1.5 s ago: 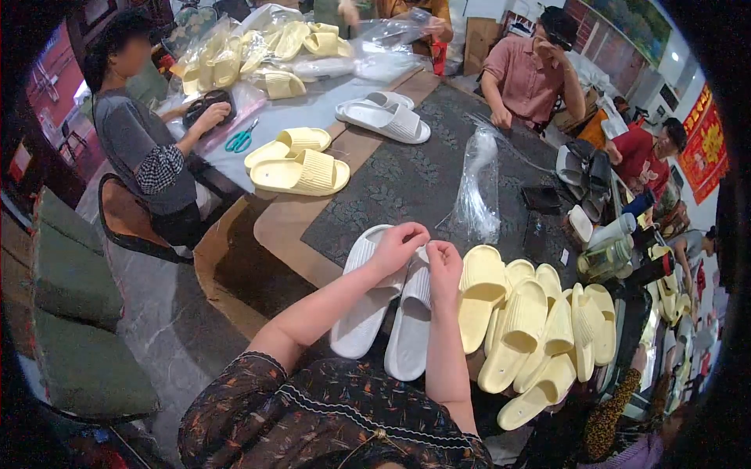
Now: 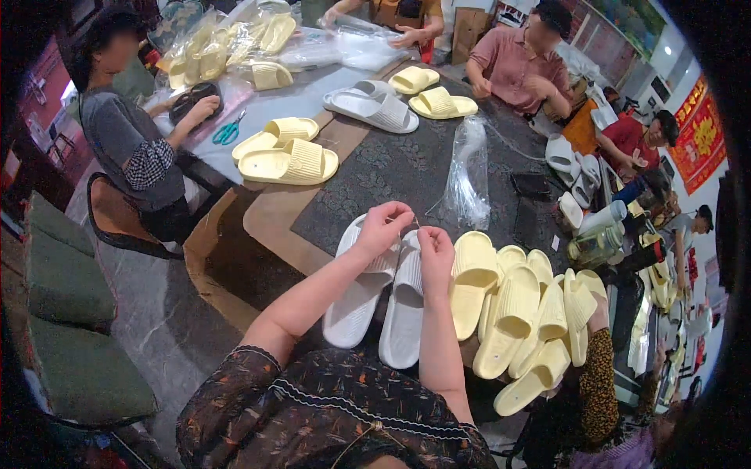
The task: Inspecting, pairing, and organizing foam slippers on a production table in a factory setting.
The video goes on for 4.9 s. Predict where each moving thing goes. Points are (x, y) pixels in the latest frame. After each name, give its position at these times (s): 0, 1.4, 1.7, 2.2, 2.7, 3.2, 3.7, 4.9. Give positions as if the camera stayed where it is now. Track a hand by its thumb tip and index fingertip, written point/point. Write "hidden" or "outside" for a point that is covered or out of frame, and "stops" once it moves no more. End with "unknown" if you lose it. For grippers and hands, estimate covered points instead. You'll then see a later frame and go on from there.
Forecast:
pair of light grey slippers: (380, 293) (388, 286) (386, 286) (556, 308) (576, 328) stops
pair of yellow slippers: (285, 152) (291, 208) (313, 224) (342, 230) (382, 269) (383, 283) stops
left hand: (410, 216)/(411, 215) (290, 190)/(288, 172) (299, 215)/(294, 193) (329, 225)/(326, 201) (389, 270)/(386, 236) (403, 237)/(399, 214) (430, 223)/(429, 215) (428, 217)/(426, 213)
right hand: (423, 230)/(422, 231) (400, 291)/(416, 296) (374, 283)/(390, 291) (565, 308)/(568, 321) (548, 290)/(564, 286) (424, 229)/(433, 232) (441, 223)/(443, 221) (435, 222)/(436, 222)

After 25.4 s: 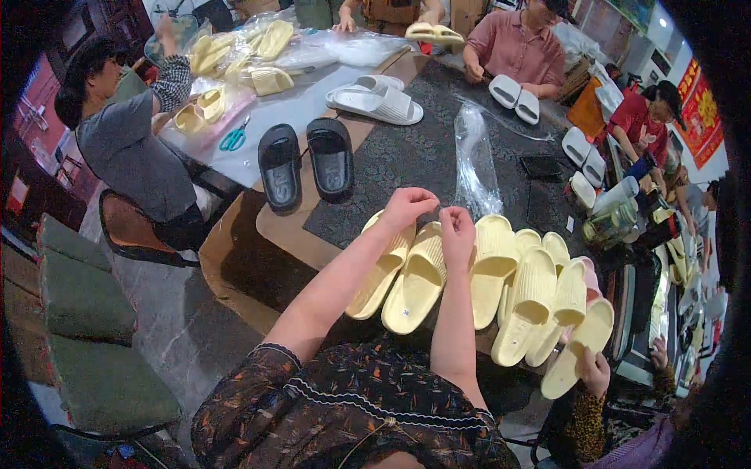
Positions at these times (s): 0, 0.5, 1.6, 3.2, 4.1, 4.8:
pair of yellow slippers: (399, 273) (399, 273) (399, 273) (475, 260) (612, 302) (612, 302)
pair of black slippers: (306, 163) (306, 163) (306, 163) (322, 162) (418, 241) (412, 239)
pair of yellow slippers: (534, 297) (534, 297) (534, 297) (534, 297) (534, 297) (565, 300)
left hand: (435, 203)/(437, 202) (436, 204)/(436, 203) (437, 209)/(436, 208) (321, 163)/(310, 147) (405, 256)/(406, 226) (407, 255)/(409, 226)
right hand: (443, 211)/(445, 213) (442, 212)/(443, 214) (443, 213)/(444, 214) (465, 280)/(474, 276) (542, 311)/(553, 316) (596, 292)/(596, 306)

